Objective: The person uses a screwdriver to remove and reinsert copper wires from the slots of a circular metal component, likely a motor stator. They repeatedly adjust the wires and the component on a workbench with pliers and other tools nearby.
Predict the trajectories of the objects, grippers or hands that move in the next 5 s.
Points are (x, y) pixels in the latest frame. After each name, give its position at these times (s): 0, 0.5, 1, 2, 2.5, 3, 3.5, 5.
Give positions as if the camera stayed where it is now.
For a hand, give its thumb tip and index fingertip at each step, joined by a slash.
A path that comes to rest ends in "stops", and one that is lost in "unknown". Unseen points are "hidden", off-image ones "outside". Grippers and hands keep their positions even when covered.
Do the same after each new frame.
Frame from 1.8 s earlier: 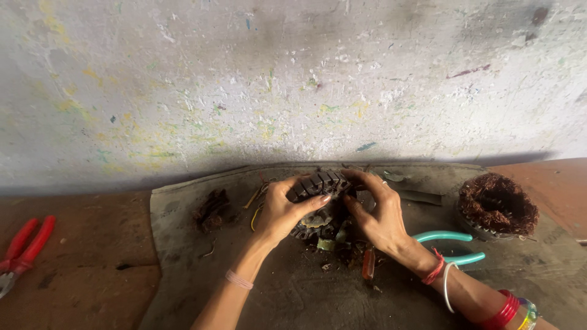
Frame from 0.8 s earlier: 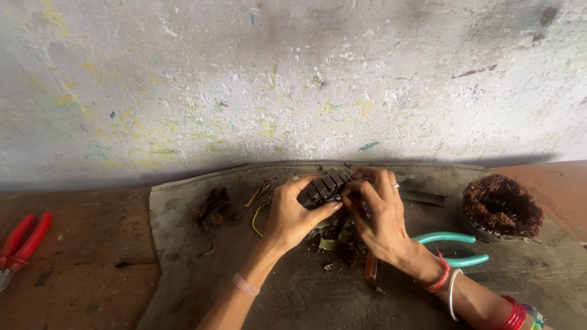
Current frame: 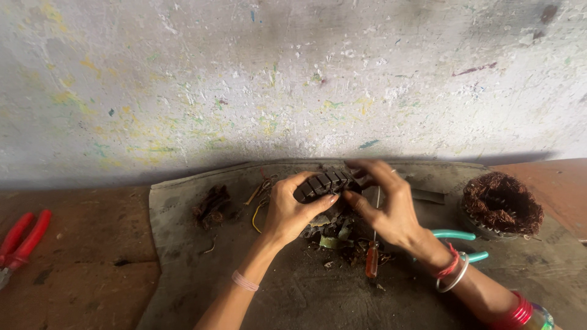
round slotted metal motor stator: (327, 196) (326, 196) (324, 204) (309, 201) (309, 201) (312, 201) stops
orange-handled screwdriver: (373, 245) (373, 245) (373, 245) (398, 144) (415, 174) (385, 223) (382, 230) (388, 225)
left hand: (334, 199)/(329, 183) (335, 202)/(330, 184) (327, 200)/(325, 183) (310, 185)/(306, 178) (312, 191)/(308, 175) (313, 191)/(310, 167) (319, 194)/(317, 172) (318, 200)/(316, 176)
right hand: (353, 193)/(351, 166) (354, 198)/(347, 168) (374, 228)/(359, 227) (389, 160)/(381, 157) (388, 177)/(391, 171) (372, 217)/(379, 221) (363, 229)/(377, 234) (372, 221)/(382, 224)

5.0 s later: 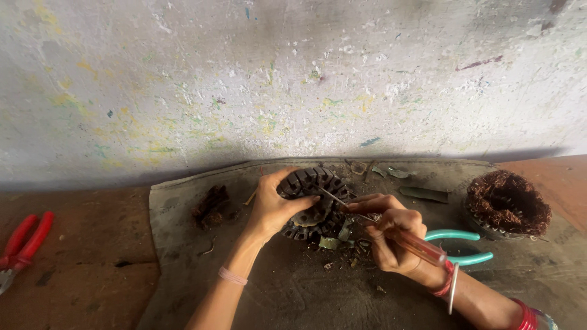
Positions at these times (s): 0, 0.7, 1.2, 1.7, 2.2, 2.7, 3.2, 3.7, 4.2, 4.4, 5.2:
orange-handled screwdriver: (382, 226) (377, 249) (354, 249) (368, 255) (368, 254) (385, 219) (356, 243) (380, 245) (378, 248) (378, 247) (354, 249)
right hand: (370, 222)/(379, 225) (357, 249)/(373, 246) (346, 248)/(352, 242) (348, 256)/(362, 250) (349, 249)/(364, 248) (372, 212)/(379, 211) (343, 247)/(352, 234) (360, 247)/(365, 241) (361, 257)/(365, 243) (360, 252)/(365, 244) (343, 246)/(349, 244)

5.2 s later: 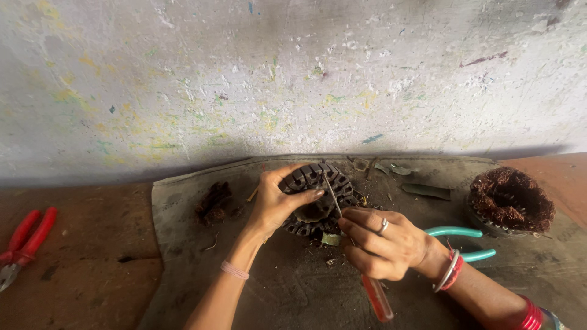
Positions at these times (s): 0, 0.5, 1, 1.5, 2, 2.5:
orange-handled screwdriver: (356, 247) (377, 244) (375, 248) (384, 238) (365, 243) (373, 250)
right hand: (344, 243)/(351, 242) (362, 246)/(362, 239) (364, 253)/(363, 239) (360, 224)/(361, 229) (348, 239)/(350, 224) (359, 249)/(361, 236)

